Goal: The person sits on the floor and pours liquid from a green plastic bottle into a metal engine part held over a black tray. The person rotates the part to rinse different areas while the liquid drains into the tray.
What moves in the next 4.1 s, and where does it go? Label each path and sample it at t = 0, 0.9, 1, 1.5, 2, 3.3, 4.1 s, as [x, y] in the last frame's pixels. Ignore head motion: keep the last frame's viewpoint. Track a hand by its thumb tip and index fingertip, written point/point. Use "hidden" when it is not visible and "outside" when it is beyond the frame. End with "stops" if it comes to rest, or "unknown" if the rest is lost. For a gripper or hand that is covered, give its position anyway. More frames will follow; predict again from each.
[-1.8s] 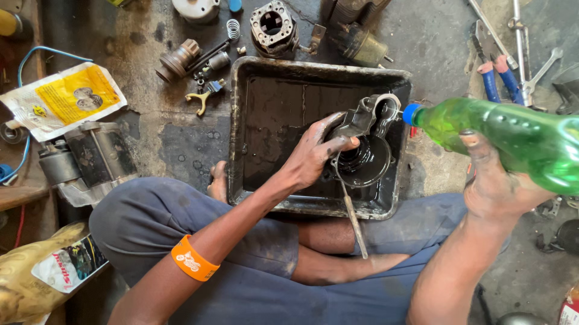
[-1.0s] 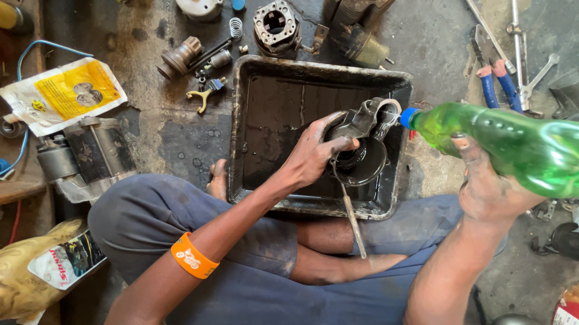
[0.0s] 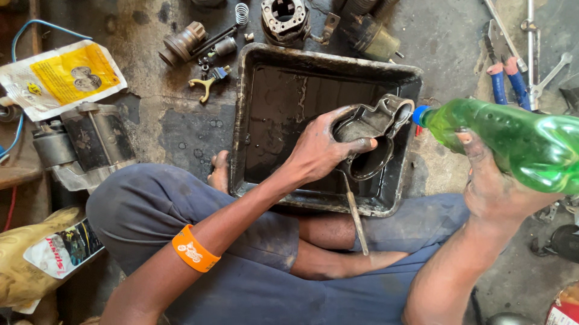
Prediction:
green plastic bottle with blue cap: [507, 138] [519, 147] [521, 142] [514, 141] [501, 139] outside outside
metal starter motor housing: [369, 135] [365, 153] [365, 154] [370, 141] [369, 141] [371, 131] [369, 133]
left hand: [374, 146]/[358, 108] [352, 132]/[357, 140] [353, 135]/[365, 139] [360, 128]/[364, 131] [363, 130]/[364, 133] [357, 160]/[374, 130] [345, 108]/[362, 118]
right hand: [460, 130]/[510, 115] [482, 147]/[539, 128] [481, 142]/[533, 121] [477, 134]/[534, 117] [463, 141]/[515, 119] outside outside

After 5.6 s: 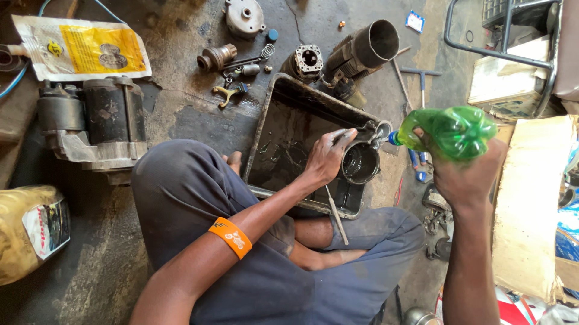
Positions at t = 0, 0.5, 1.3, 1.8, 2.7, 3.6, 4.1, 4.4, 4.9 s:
green plastic bottle with blue cap: [445, 132] [464, 172] [421, 163] [409, 168] [412, 181] [414, 193] [415, 193] [410, 187] [414, 182]
metal starter motor housing: [363, 155] [359, 152] [358, 159] [356, 159] [358, 157] [358, 140] stops
left hand: [351, 133]/[351, 139] [338, 130]/[354, 145] [341, 132]/[351, 151] [339, 133]/[351, 150] [342, 137]/[357, 148] [366, 150]/[353, 122] [367, 151]/[351, 124] [366, 150]/[347, 126] [365, 148]/[341, 127]
right hand: [418, 134]/[435, 127] [440, 161]/[473, 160] [400, 151]/[420, 147] [392, 158]/[413, 153] [396, 172]/[418, 169] [392, 189]/[414, 185] [399, 187]/[421, 184] [393, 181]/[413, 181] [397, 176]/[417, 175]

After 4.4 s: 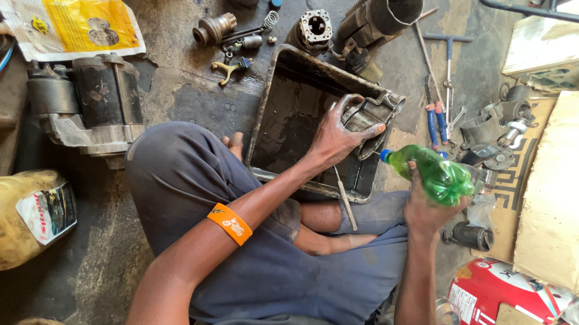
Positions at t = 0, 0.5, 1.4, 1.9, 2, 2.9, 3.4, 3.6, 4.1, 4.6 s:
green plastic bottle with blue cap: [430, 172] [435, 166] [444, 155] [441, 161] [446, 158] [421, 156] [423, 164] [451, 170] [426, 149] [439, 151]
metal starter motor housing: [371, 121] [371, 122] [372, 131] [370, 133] [371, 136] [356, 140] [340, 142] [338, 149] [332, 142] [334, 142]
left hand: [383, 129]/[363, 101] [381, 127]/[356, 102] [379, 127]/[349, 107] [378, 129]/[347, 108] [378, 130]/[351, 111] [347, 118]/[352, 129] [326, 124]/[336, 138] [326, 120]/[334, 131] [316, 119]/[326, 132] [320, 118]/[331, 133]
right hand: [411, 164]/[434, 165] [416, 160]/[439, 159] [426, 146]/[453, 147] [421, 153]/[441, 152] [426, 152]/[452, 151] [434, 154]/[422, 143] [436, 168]/[427, 152] [458, 179]/[440, 159] [401, 145]/[418, 135] [415, 147]/[443, 134]

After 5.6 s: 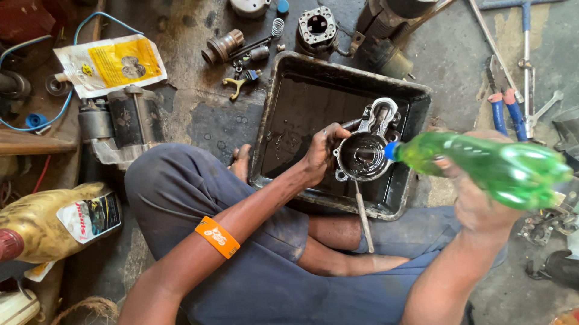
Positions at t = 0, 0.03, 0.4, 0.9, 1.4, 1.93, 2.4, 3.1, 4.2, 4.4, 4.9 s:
green plastic bottle with blue cap: [483, 165] [487, 164] [485, 172] [471, 182] [461, 183] [467, 183] [467, 172] [494, 164] [503, 129] [520, 130] [527, 129]
metal starter motor housing: [366, 146] [366, 146] [366, 146] [366, 151] [366, 148] [369, 143] [371, 136] [369, 142] [369, 131] [368, 130] [372, 134]
left hand: [345, 130]/[357, 137] [344, 131]/[357, 137] [343, 131]/[354, 136] [343, 136]/[360, 130] [342, 142]/[363, 121] [351, 142]/[362, 126] [362, 140]/[363, 112] [360, 136]/[360, 122] [365, 151]/[360, 109] [360, 131]/[351, 101] [363, 154]/[356, 112]
right hand: [441, 157]/[466, 141] [443, 160]/[468, 142] [439, 162]/[466, 152] [435, 181]/[448, 161] [425, 181]/[443, 165] [439, 186]/[455, 160] [432, 172]/[452, 151] [454, 152]/[483, 144] [492, 130]/[535, 107] [534, 127]/[540, 106] [549, 130]/[534, 113]

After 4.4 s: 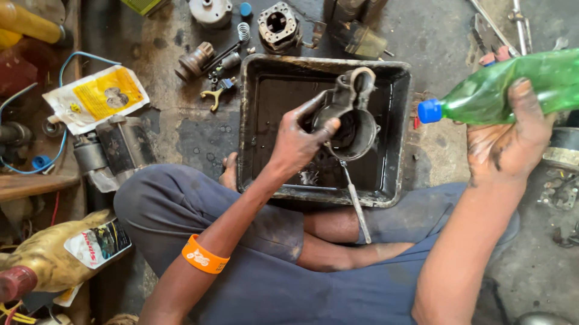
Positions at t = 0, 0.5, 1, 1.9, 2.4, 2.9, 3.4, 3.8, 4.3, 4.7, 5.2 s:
green plastic bottle with blue cap: [511, 90] [519, 88] [520, 87] [522, 133] [459, 148] [458, 148] [441, 147] [442, 152] [467, 137] [512, 153] [531, 144]
metal starter motor housing: [349, 118] [353, 122] [361, 131] [351, 119] [350, 121] [351, 123] [349, 120] [341, 114] [339, 113] [344, 112] [347, 107]
left hand: [340, 122]/[328, 92] [347, 144]/[333, 102] [343, 164]/[362, 123] [328, 118]/[328, 99] [329, 117]/[330, 101] [331, 117]/[334, 103] [332, 119]/[327, 101] [335, 119]/[322, 95] [338, 122]/[320, 96] [346, 142]/[332, 95] [346, 143]/[356, 111]
right hand: [523, 85]/[532, 59] [542, 85]/[526, 68] [550, 86]/[534, 64] [548, 128]/[551, 130] [417, 143]/[436, 123] [410, 135]/[430, 114] [406, 139]/[419, 126] [409, 149]/[423, 128] [433, 131]/[444, 119] [465, 135]/[489, 125] [495, 132]/[545, 126]

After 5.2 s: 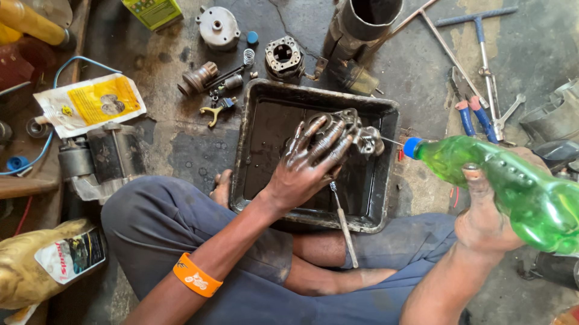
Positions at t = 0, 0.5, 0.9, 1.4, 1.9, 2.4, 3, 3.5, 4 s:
green plastic bottle with blue cap: [503, 181] [502, 189] [510, 187] [501, 170] [470, 187] [466, 179] [455, 172] [468, 144] [486, 249]
metal starter motor housing: [342, 135] [346, 154] [349, 152] [339, 140] [346, 145] [342, 146] [336, 143] [329, 145] [325, 133]
left hand: [339, 168]/[351, 139] [334, 185]/[366, 168] [341, 178]/[368, 165] [327, 139]/[322, 124] [332, 153]/[325, 126] [337, 158]/[322, 130] [339, 160]/[317, 126] [309, 131]/[329, 133] [319, 133]/[330, 131]
right hand: [473, 167]/[514, 165] [469, 175]/[496, 170] [472, 174]/[504, 170] [479, 162]/[511, 152] [433, 176]/[448, 166] [430, 169]/[448, 156] [433, 183]/[458, 156] [478, 143]/[463, 130] [497, 251]/[461, 234]

